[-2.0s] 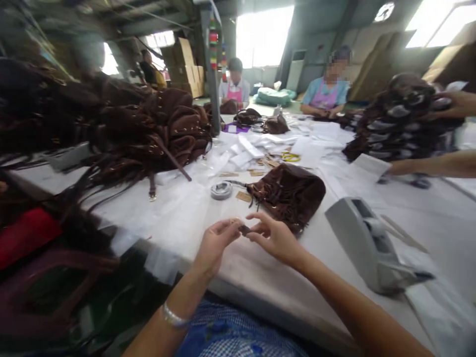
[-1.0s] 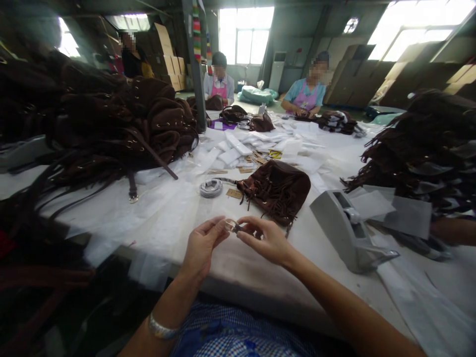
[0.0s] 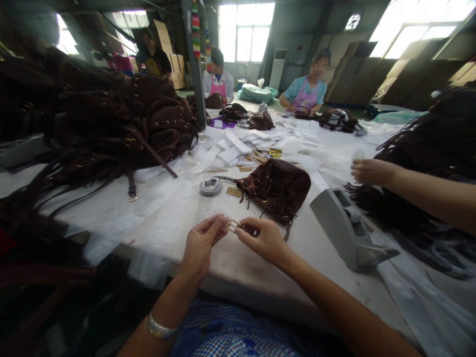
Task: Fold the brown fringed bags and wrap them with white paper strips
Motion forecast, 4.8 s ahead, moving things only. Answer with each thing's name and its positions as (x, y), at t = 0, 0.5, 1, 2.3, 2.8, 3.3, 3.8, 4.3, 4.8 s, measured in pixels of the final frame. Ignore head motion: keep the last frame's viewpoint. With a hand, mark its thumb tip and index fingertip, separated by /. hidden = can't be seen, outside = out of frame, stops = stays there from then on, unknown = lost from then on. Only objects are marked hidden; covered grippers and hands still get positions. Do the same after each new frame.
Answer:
brown bag strap with white paper sleeve: (235, 227) (239, 226) (242, 225) (256, 233) (259, 230) (263, 231) (263, 231) (232, 227) (245, 233)
left hand: (224, 219)/(223, 216) (232, 222)/(232, 219) (242, 226)/(240, 223) (248, 237)/(245, 239) (252, 231)/(254, 230) (260, 229)/(260, 233) (266, 225)/(267, 227) (271, 226)/(273, 220) (233, 227)/(236, 218)
right hand: (238, 230)/(237, 232) (242, 239)/(240, 220) (247, 234)/(244, 214) (267, 236)/(257, 227) (268, 235)/(258, 221) (270, 230)/(259, 216) (272, 229)/(266, 214) (273, 229)/(266, 211) (268, 236)/(262, 227)

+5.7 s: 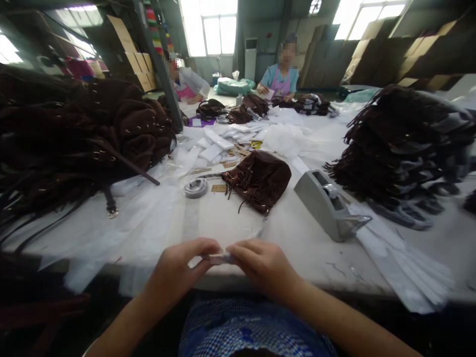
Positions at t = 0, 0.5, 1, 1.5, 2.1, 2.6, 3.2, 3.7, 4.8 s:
brown bag strap with white paper sleeve: (223, 259) (268, 267) (287, 264) (290, 252) (275, 237) (270, 234) (272, 226) (276, 216) (257, 211)
left hand: (216, 257)/(218, 252) (266, 255)/(263, 247) (283, 247)/(282, 247) (280, 247)/(286, 240) (277, 236)/(270, 229) (275, 237)/(270, 237) (273, 230)/(263, 234) (267, 215)/(268, 220) (253, 215)/(256, 213)
right hand: (235, 259)/(225, 252) (275, 290)/(274, 264) (291, 276)/(287, 257) (292, 267)/(294, 242) (286, 250)/(283, 247) (282, 247)/(277, 237) (283, 235)/(276, 227) (281, 221)/(276, 218) (265, 214)/(263, 212)

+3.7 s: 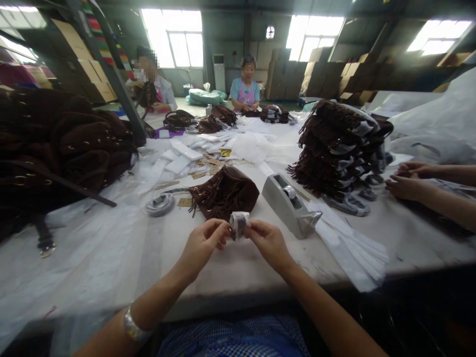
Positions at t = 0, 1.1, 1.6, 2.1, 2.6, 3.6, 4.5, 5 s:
brown bag strap with white paper sleeve: (239, 224) (222, 221) (224, 221) (223, 220) (219, 214) (224, 211) (225, 214) (220, 206)
thin brown cardboard strip: (301, 194) (301, 194) (301, 194) (301, 194) (301, 194) (301, 194) (299, 172) (234, 210)
left hand: (229, 225)/(232, 229) (219, 226)/(222, 224) (224, 227)/(225, 223) (223, 226)/(224, 219) (221, 225)/(220, 214) (222, 223)/(214, 217) (222, 222)/(217, 216) (216, 212)/(217, 206)
right hand: (244, 229)/(240, 226) (229, 224)/(228, 222) (231, 218)/(230, 220) (230, 220)/(232, 222) (227, 226)/(224, 220) (226, 225)/(226, 219) (301, 180)/(300, 180) (245, 215)/(239, 212)

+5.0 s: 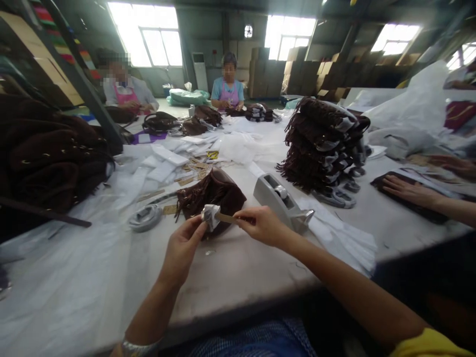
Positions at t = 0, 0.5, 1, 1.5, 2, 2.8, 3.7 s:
brown bag strap with white paper sleeve: (210, 216) (215, 219) (220, 218) (219, 217) (217, 222) (218, 220) (221, 221)
thin brown cardboard strip: (225, 218) (223, 219) (206, 215) (202, 222) hidden hidden hidden
left hand: (206, 224)/(206, 215) (212, 227)/(210, 217) (216, 230)/(216, 217) (216, 226)/(197, 210) (213, 230)/(211, 225) (213, 231)/(213, 226) (212, 243)/(215, 222)
right hand: (238, 223)/(231, 220) (219, 224)/(215, 225) (219, 230)/(216, 231) (223, 225)/(218, 223) (219, 232)/(216, 226) (215, 231)/(220, 229) (217, 234)/(219, 229)

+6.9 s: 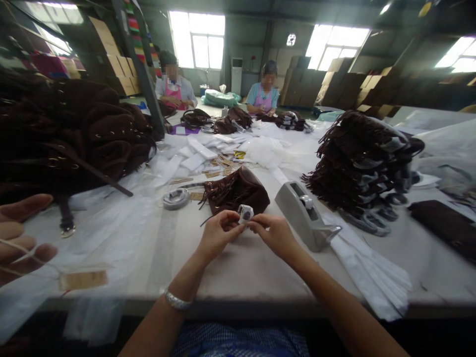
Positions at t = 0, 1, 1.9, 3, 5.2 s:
brown bag strap with white paper sleeve: (245, 215) (249, 219) (233, 225) (259, 234) (259, 239)
kraft hang tag with white string: (83, 280) (83, 280) (83, 280) (198, 209) hidden
left hand: (246, 226)/(240, 220) (247, 233)/(243, 224) (104, 208)/(132, 221) (249, 248)/(251, 248) (228, 155)/(227, 154)
right hand: (250, 224)/(247, 226) (248, 221)/(248, 216) (171, 266)/(168, 226) (214, 187)/(201, 191) unknown

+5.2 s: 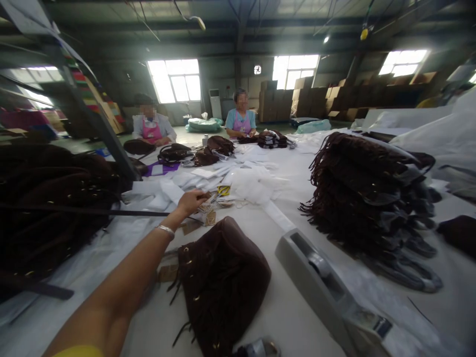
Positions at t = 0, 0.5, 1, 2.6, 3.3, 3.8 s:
kraft hang tag with white string: (204, 201) (132, 194) outside hidden outside outside
left hand: (207, 200)/(207, 198) (136, 187)/(135, 182) outside unknown

